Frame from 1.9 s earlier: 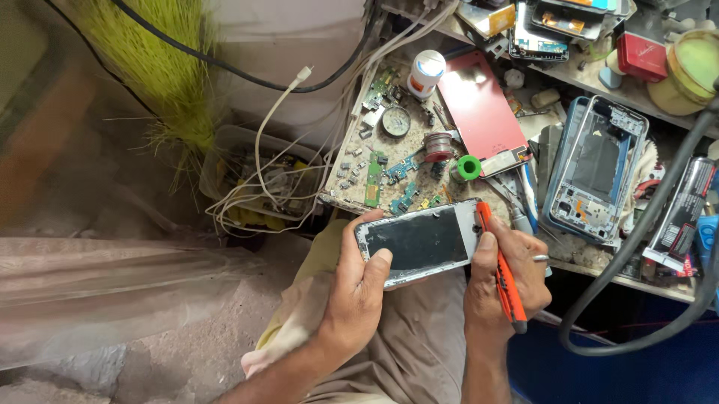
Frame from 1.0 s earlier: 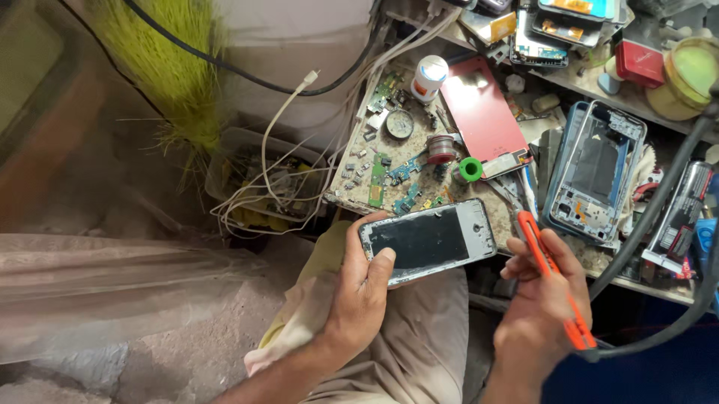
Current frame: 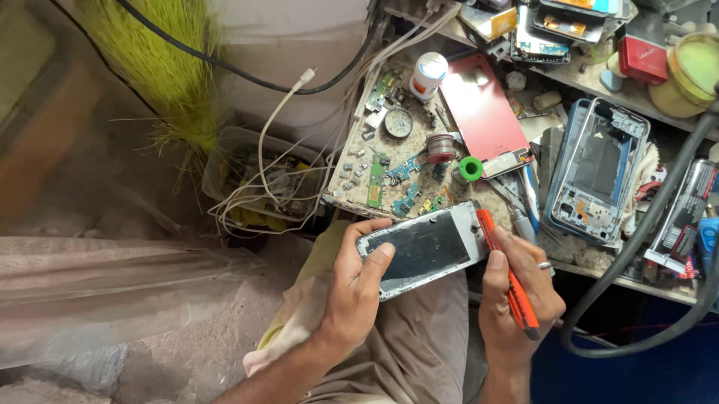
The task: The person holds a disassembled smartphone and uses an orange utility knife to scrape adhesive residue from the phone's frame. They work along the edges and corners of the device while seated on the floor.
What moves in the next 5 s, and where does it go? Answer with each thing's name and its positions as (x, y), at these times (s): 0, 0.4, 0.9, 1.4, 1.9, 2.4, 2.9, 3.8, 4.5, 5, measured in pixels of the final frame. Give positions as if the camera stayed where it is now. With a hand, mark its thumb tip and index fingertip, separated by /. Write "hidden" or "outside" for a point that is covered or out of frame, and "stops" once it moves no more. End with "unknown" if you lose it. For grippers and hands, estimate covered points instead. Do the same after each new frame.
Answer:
orange utility knife: (509, 276) (506, 276) (503, 273) (494, 275) (474, 282) (452, 289) (427, 300) (433, 307) (416, 309) (427, 304)
right hand: (500, 251)/(503, 229) (497, 251)/(499, 229) (491, 252)/(494, 230) (483, 256)/(483, 232) (460, 264)/(463, 237) (438, 268)/(440, 243) (414, 279)/(412, 253) (416, 281)/(414, 259) (403, 285)/(401, 261) (417, 280)/(414, 255)

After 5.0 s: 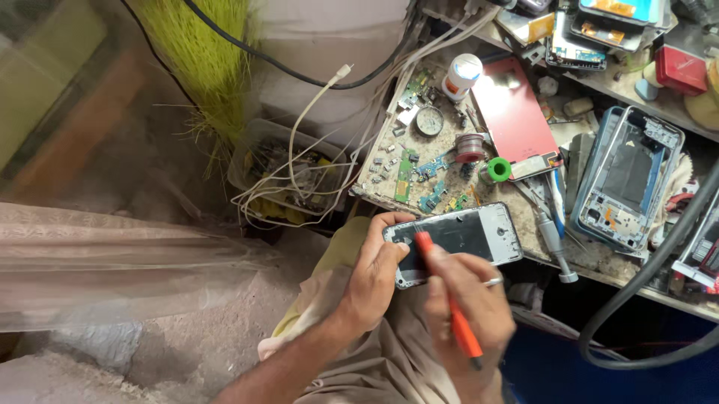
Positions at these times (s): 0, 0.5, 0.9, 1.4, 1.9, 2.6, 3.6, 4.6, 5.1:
orange utility knife: (449, 300) (442, 296) (447, 296) (448, 293) (482, 282) (525, 274) (528, 273) (521, 271) (517, 271)
right hand: (440, 275)/(439, 250) (445, 270)/(444, 246) (436, 274)/(439, 248) (440, 266)/(442, 242) (453, 262)/(455, 238) (515, 254)/(519, 235) (521, 249)/(524, 229) (500, 252)/(503, 231) (506, 250)/(510, 228)

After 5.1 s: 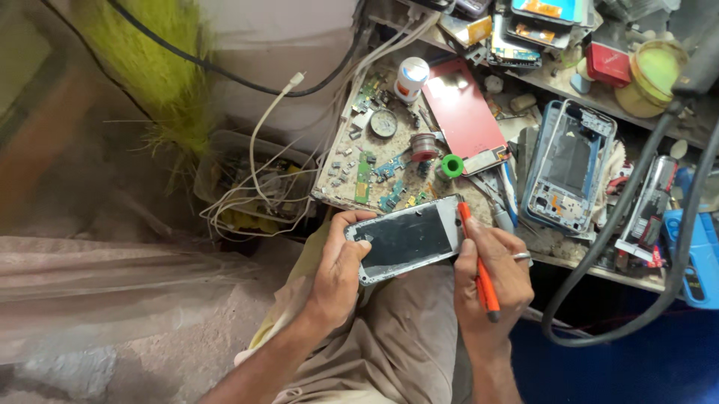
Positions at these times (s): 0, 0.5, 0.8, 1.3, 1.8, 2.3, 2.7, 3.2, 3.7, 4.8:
disassembled silver and black smartphone frame: (410, 238) (423, 260) (420, 293) (411, 331) (413, 331) (425, 302) (437, 282) (438, 285) (439, 276) (436, 280)
orange utility knife: (479, 263) (532, 284) (522, 289) (504, 296) (501, 289) (510, 254) (517, 283) (497, 276) (500, 284) (468, 278)
left hand: (363, 245)/(372, 220) (363, 269)/(373, 238) (367, 320)/(376, 275) (426, 261)/(425, 242) (429, 242)/(419, 243) (428, 256)/(437, 254) (423, 242)/(422, 248) (423, 242)/(422, 247) (420, 244)/(411, 238) (420, 245)/(415, 240)
right hand: (467, 243)/(469, 222) (517, 268)/(532, 239) (495, 266)/(507, 244) (470, 280)/(479, 253) (467, 278)/(472, 253) (490, 240)/(491, 217) (505, 258)/(483, 243) (470, 253)/(491, 253) (471, 250)/(481, 233) (455, 251)/(460, 230)

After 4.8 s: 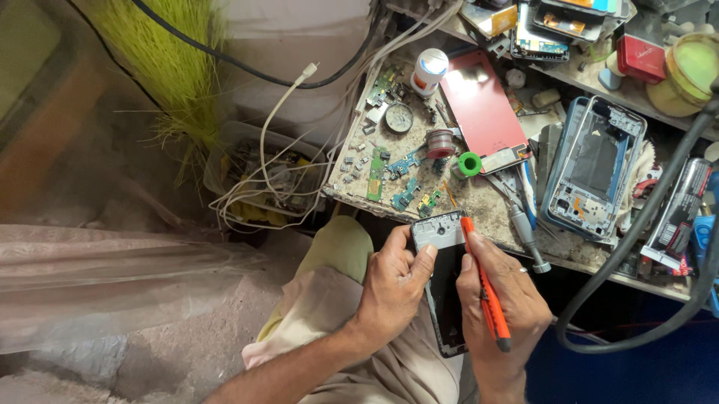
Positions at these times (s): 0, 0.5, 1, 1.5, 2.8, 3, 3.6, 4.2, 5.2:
orange utility knife: (485, 284) (481, 285) (475, 284) (474, 287) (467, 290) (459, 288) (477, 288) (485, 300) (459, 293)
right hand: (472, 255)/(478, 234) (465, 257)/(472, 235) (461, 258)/(466, 235) (456, 261)/(460, 238) (444, 265)/(444, 243) (437, 266)/(440, 241) (460, 266)/(466, 240) (475, 292)/(479, 257) (447, 286)/(451, 258)

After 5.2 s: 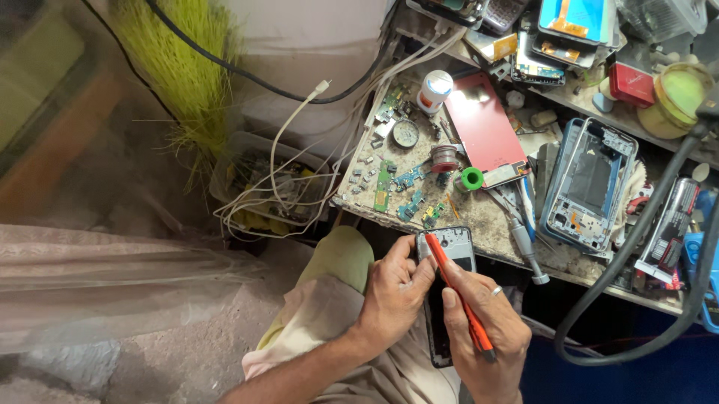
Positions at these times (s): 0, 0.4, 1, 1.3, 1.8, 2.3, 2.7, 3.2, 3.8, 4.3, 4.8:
left hand: (436, 257)/(432, 250) (435, 258)/(430, 249) (434, 262)/(416, 241) (430, 267)/(412, 233) stops

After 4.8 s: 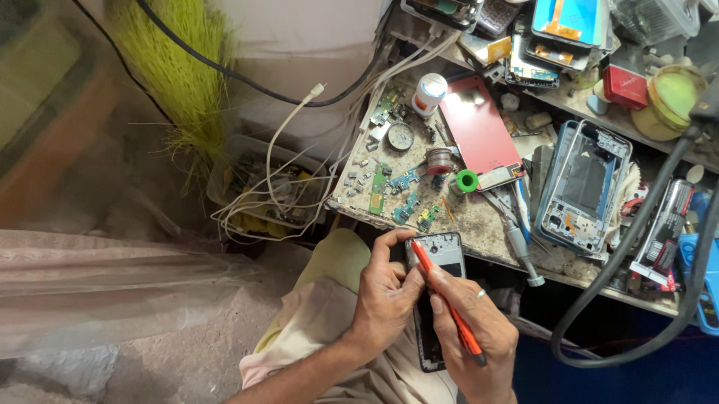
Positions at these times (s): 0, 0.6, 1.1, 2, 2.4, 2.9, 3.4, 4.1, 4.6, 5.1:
disassembled silver and black smartphone frame: (442, 301) (445, 318) (438, 347) (435, 357) (435, 353) (429, 353) (433, 355) (426, 347) stops
orange utility knife: (448, 303) (520, 300) (511, 307) (511, 322) (514, 317) (499, 329) (507, 328) (492, 335) (496, 327) (495, 326)
left hand: (423, 268)/(411, 236) (430, 278)/(421, 242) (425, 278)/(424, 266) (423, 274)/(417, 274) (418, 268)/(413, 268) (433, 271)/(429, 267) (435, 279)/(430, 270) (429, 263)/(422, 265) (427, 257)/(419, 259) (420, 259)/(414, 263)
right hand: (438, 297)/(438, 271) (498, 296)/(515, 268) (479, 297)/(493, 276) (479, 309)/(497, 290) (483, 305)/(498, 284) (470, 308)/(492, 296) (476, 309)/(496, 295) (463, 310)/(487, 297) (466, 302)/(489, 291) (465, 300)/(488, 290)

